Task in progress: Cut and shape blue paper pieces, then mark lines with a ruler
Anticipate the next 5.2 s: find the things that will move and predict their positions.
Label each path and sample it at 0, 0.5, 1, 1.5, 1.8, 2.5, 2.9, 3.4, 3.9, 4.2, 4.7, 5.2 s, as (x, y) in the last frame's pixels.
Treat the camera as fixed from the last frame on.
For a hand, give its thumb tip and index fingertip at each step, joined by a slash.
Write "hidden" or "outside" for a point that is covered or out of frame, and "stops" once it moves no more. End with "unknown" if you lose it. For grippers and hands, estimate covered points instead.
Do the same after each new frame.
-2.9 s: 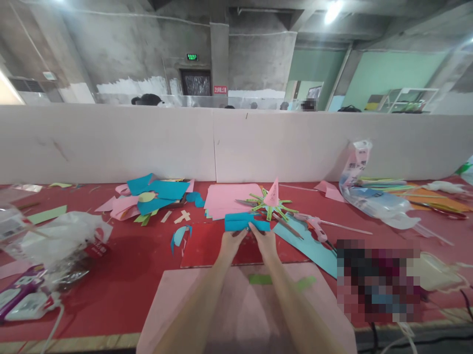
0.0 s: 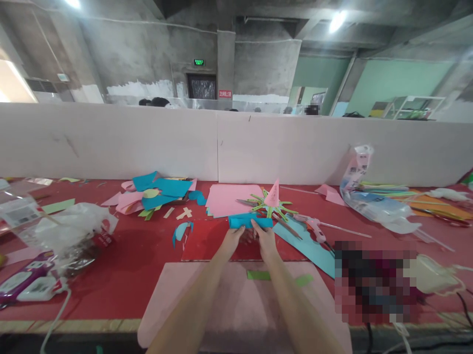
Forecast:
left hand: (247, 224)/(250, 234) (240, 218)/(247, 223) (236, 216)/(242, 220) (230, 212)/(241, 216) (232, 214)/(240, 216) (233, 215)/(242, 218) (247, 222)/(251, 227) (254, 233)/(257, 246) (251, 228)/(257, 241) (237, 216)/(245, 226) (239, 218)/(237, 226) (236, 220)/(236, 229)
right hand: (253, 220)/(257, 234) (251, 220)/(252, 234) (252, 220)/(252, 234) (248, 221)/(248, 235) (249, 220)/(249, 233) (253, 220)/(253, 230) (262, 217)/(263, 227) (267, 216)/(266, 227) (266, 217)/(266, 227) (264, 217)/(263, 227) (269, 217)/(261, 228) (279, 183)/(277, 182)

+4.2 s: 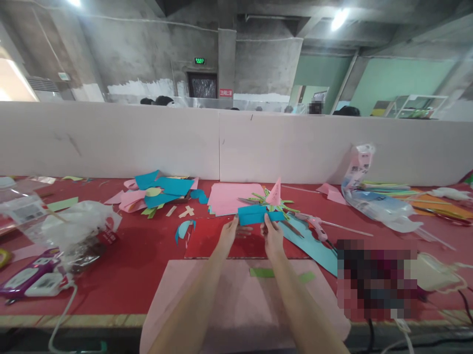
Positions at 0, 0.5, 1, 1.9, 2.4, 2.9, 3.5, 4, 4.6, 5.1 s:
blue paper sheet: (256, 214) (252, 214) (249, 216) (249, 216) (249, 216) (249, 213) (251, 220) (254, 226) (253, 227) (244, 209)
pink paper cone with green strips: (275, 196) (275, 196) (274, 197) (283, 190) stops
scissors with red and yellow handles: (254, 201) (254, 201) (254, 201) (254, 201) (256, 198) (258, 196) (258, 180) (255, 191) (265, 205) (281, 210)
left hand: (239, 214)/(246, 224) (240, 217)/(239, 224) (238, 218)/(238, 227) (237, 220)/(239, 228) (238, 220)/(239, 228) (238, 220)/(240, 229) (242, 224)/(242, 233) (242, 227)/(245, 232) (244, 229)/(245, 234) (227, 214)/(229, 218)
right hand: (265, 216)/(265, 226) (271, 215)/(263, 226) (280, 182)/(278, 181) (281, 189)/(281, 186) unknown

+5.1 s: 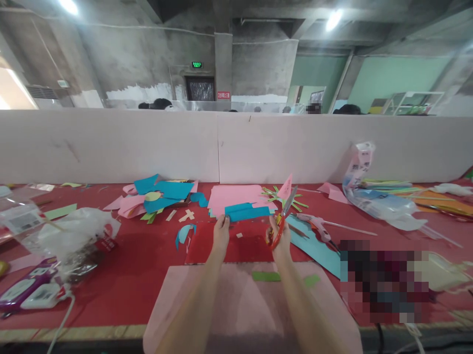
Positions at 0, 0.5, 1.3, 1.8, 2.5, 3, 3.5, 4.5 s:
scissors with red and yellow handles: (283, 216) (286, 220) (287, 221) (282, 218) (284, 219) (287, 220) (266, 220) (265, 221)
left hand: (228, 217)/(231, 221) (231, 217)/(232, 221) (241, 220)/(238, 220) (235, 217)/(236, 222) (225, 211)/(236, 220) (241, 219)/(240, 222) (234, 214)/(240, 221) (245, 226)/(241, 223)
right hand: (270, 216)/(276, 223) (277, 215)/(279, 224) (268, 218)/(276, 221) (263, 219)/(274, 223) (267, 219)/(276, 223) (269, 217)/(276, 222) (248, 229)/(260, 224) (251, 224)/(264, 226)

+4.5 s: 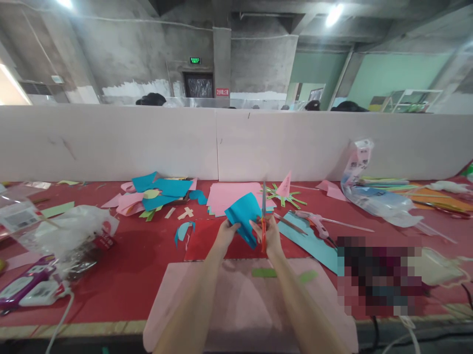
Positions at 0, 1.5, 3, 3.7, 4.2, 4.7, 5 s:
blue paper sheet: (245, 215) (254, 215) (251, 169) (250, 177) (257, 171) (254, 177) (249, 178)
scissors with red and yellow handles: (264, 218) (277, 215) (254, 223) stops
left hand: (244, 223)/(241, 220) (252, 226)/(250, 224) (247, 174)/(246, 174) (249, 185)/(250, 183) (248, 183)/(247, 183) stops
right hand: (250, 221)/(263, 223) (262, 217)/(273, 219) (253, 220)/(248, 230) stops

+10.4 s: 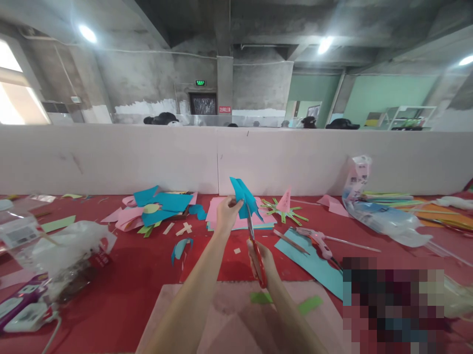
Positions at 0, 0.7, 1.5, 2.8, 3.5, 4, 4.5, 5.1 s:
blue paper sheet: (245, 197) (250, 206) (250, 205) (248, 204) (258, 205) (257, 209) stops
left hand: (243, 200)/(242, 201) (247, 210)/(248, 205) (248, 210)/(248, 204) (243, 205)/(244, 202) (247, 211)/(244, 211) stops

